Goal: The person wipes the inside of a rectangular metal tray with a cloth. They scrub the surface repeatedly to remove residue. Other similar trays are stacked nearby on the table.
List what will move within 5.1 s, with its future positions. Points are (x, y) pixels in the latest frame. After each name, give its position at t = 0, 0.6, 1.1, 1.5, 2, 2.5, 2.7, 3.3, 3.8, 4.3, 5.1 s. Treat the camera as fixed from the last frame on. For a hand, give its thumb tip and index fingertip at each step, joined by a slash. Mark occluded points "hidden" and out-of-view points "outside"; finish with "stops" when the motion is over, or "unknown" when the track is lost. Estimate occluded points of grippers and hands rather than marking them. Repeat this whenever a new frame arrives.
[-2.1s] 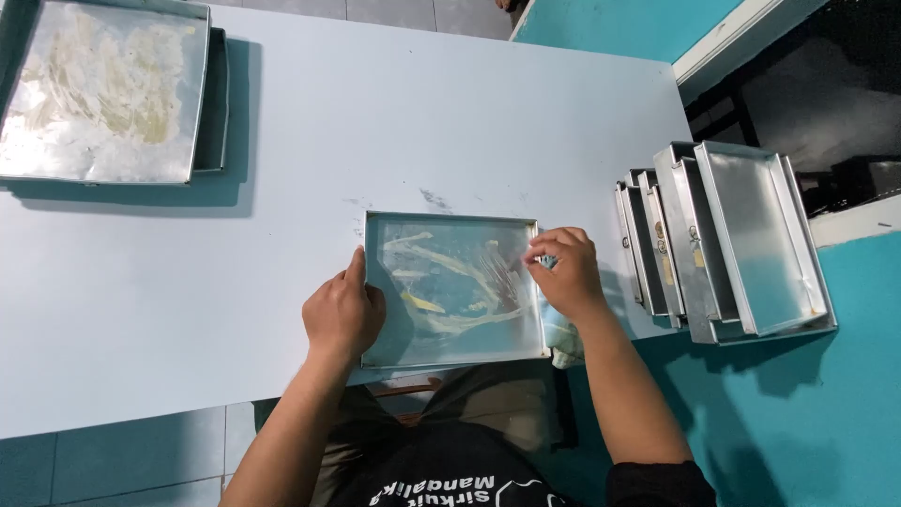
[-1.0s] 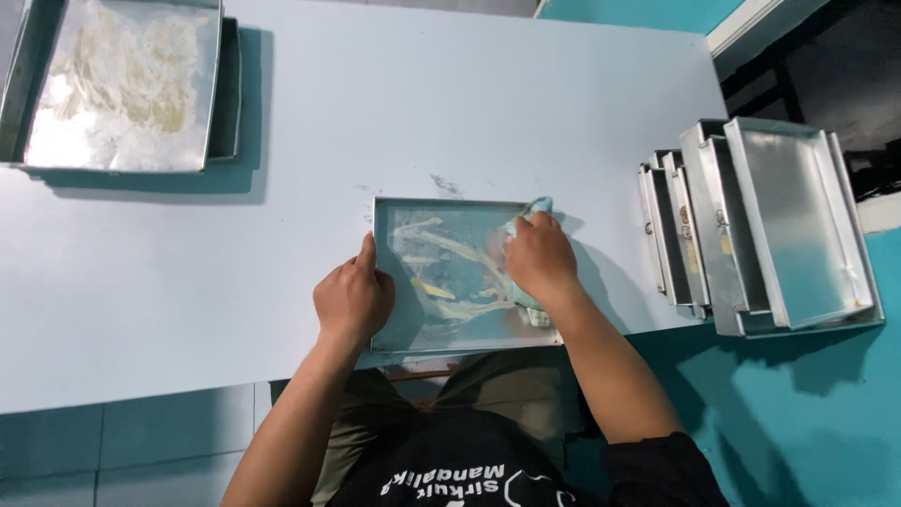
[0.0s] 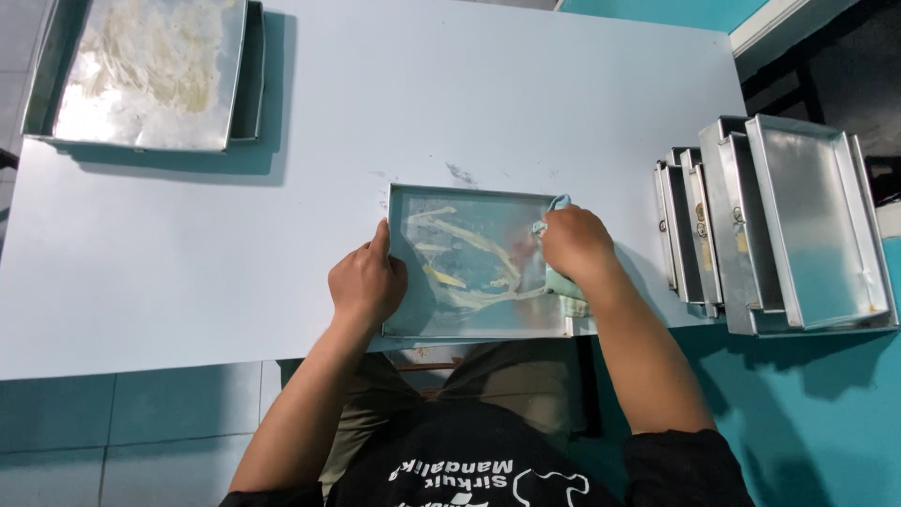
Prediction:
light blue-green cloth: (559, 263) (556, 259) (501, 259) (517, 263) (550, 265) (500, 257) (554, 256) (547, 268) (509, 260) (477, 242) (452, 225)
right hand: (550, 234)/(552, 233) (553, 243)/(559, 198) (492, 251)/(481, 240) (516, 226)/(495, 223) (551, 234)/(540, 224) (495, 242)/(491, 243) (555, 233)/(552, 241) (545, 229)/(533, 219) (506, 234)/(488, 222) (467, 219)/(464, 212) (441, 214)/(441, 217)

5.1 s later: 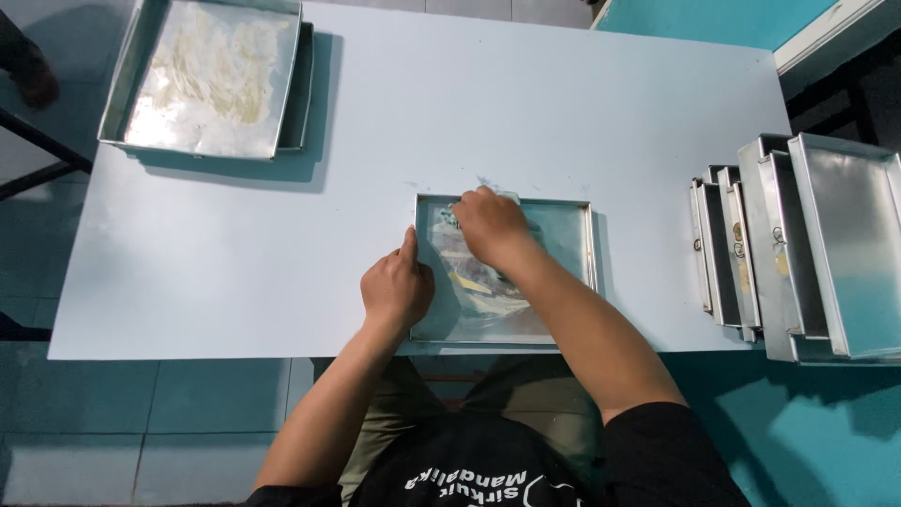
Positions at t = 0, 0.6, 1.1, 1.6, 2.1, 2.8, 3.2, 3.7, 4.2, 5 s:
light blue-green cloth: (479, 234) (492, 237) (521, 244) (461, 228) (456, 230) (457, 225) (461, 230) (458, 235) (505, 248) (481, 239)
right hand: (469, 223)/(468, 225) (475, 211)/(477, 226) (524, 225)/(524, 239) (441, 217)/(435, 219) (450, 223)/(435, 214) (437, 223)/(438, 210) (426, 223)/(435, 218) (433, 217)/(439, 224) (502, 246)/(499, 254) (452, 250)/(442, 254)

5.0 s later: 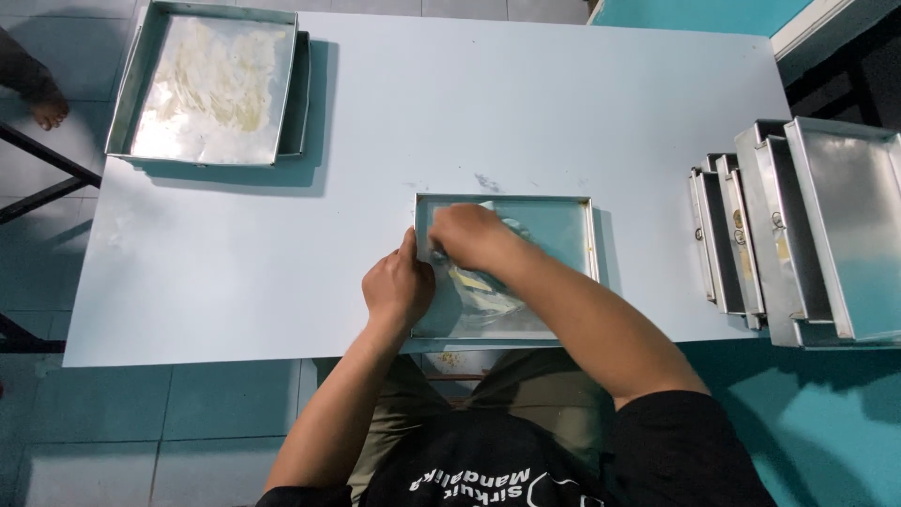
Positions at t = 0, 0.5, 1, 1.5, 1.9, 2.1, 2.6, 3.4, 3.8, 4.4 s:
light blue-green cloth: (481, 237) (552, 263) (461, 247) (576, 269) (506, 253) (564, 266) (461, 239) (482, 241) (466, 261) (452, 234)
right hand: (453, 249)/(443, 253) (527, 252)/(516, 251) (447, 254)/(439, 254) (560, 256)/(548, 252) (494, 251)/(483, 246) (543, 248)/(530, 242) (437, 241)/(433, 232) (459, 218)/(459, 213) (455, 255)/(455, 255) (425, 213)/(431, 220)

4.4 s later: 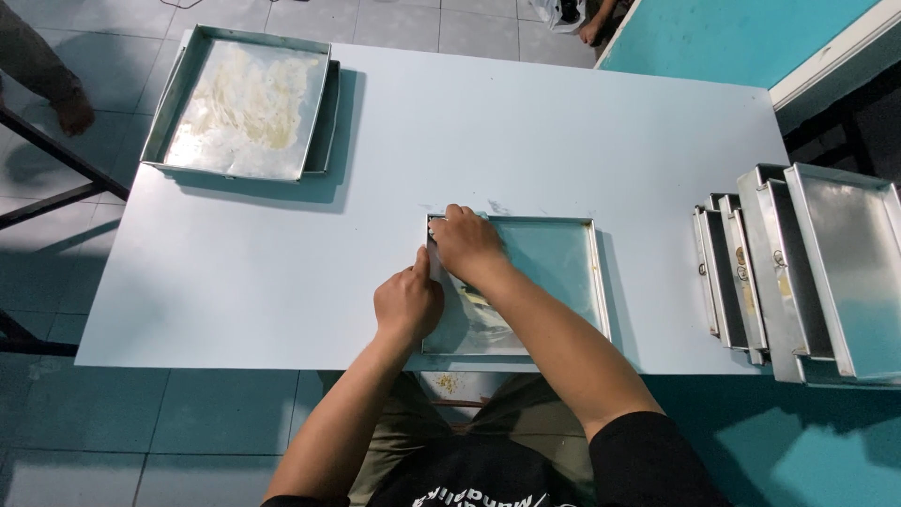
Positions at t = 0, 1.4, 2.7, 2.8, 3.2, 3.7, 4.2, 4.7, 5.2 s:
light blue-green cloth: (465, 256) (558, 275) (573, 320) (540, 295) (558, 297) (495, 277) (547, 296) (515, 301) (496, 307)
right hand: (440, 235)/(445, 241) (551, 244)/(550, 252) (557, 286)/(559, 294) (521, 295)/(522, 299) (564, 277)/(543, 275) (463, 304)/(456, 298) (536, 314)/(523, 302) (517, 312)/(503, 307) (487, 306)/(477, 300)

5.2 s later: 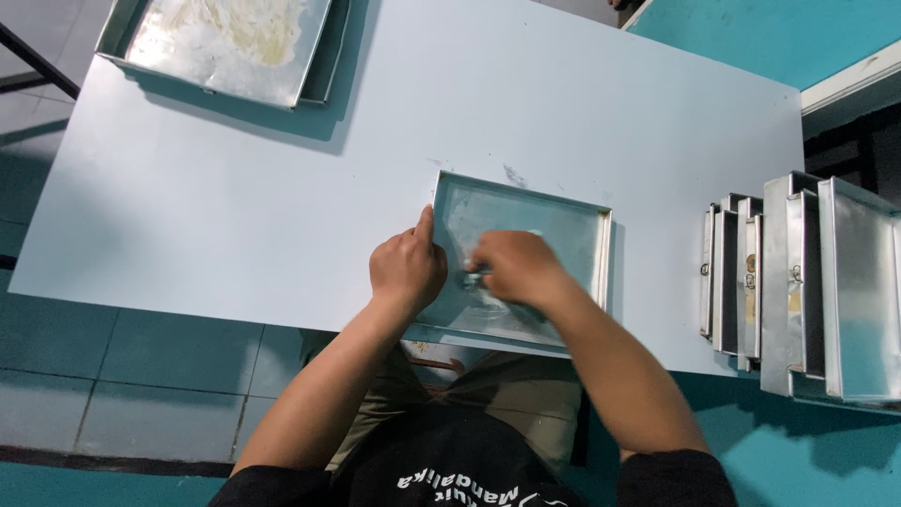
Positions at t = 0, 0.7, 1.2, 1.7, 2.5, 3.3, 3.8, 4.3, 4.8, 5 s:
light blue-green cloth: (498, 282) (528, 283) (542, 290) (494, 276) (520, 276) (616, 301) (595, 270) (600, 264) (588, 246) (573, 243)
right hand: (489, 279)/(479, 272) (526, 284)/(515, 279) (544, 292)/(531, 293) (491, 268)/(473, 270) (518, 275)/(501, 279) (582, 291)/(579, 298) (566, 253)/(577, 248) (582, 257)/(575, 230) (569, 250)/(555, 227) (559, 264)/(539, 242)

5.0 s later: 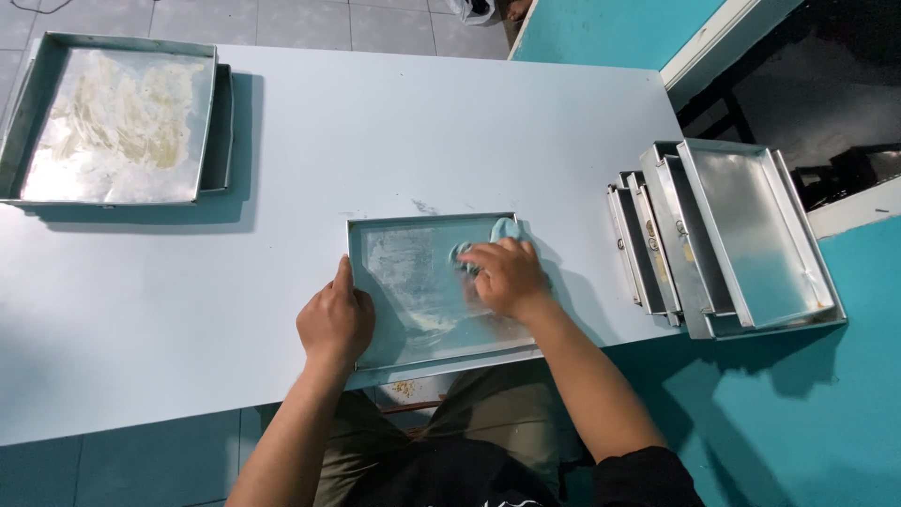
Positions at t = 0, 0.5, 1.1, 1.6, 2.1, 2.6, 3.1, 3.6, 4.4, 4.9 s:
light blue-green cloth: (493, 253) (496, 249) (482, 254) (480, 254) (485, 253) (479, 256) (503, 272) (537, 259) (516, 267) (511, 286)
right hand: (485, 276)/(464, 261) (472, 263)/(461, 243) (466, 266)/(447, 252) (465, 270)/(449, 259) (463, 264)/(465, 245) (458, 264)/(455, 248) (481, 272)/(487, 270) (495, 251)/(514, 246) (498, 252)/(497, 241) (460, 282)/(456, 271)

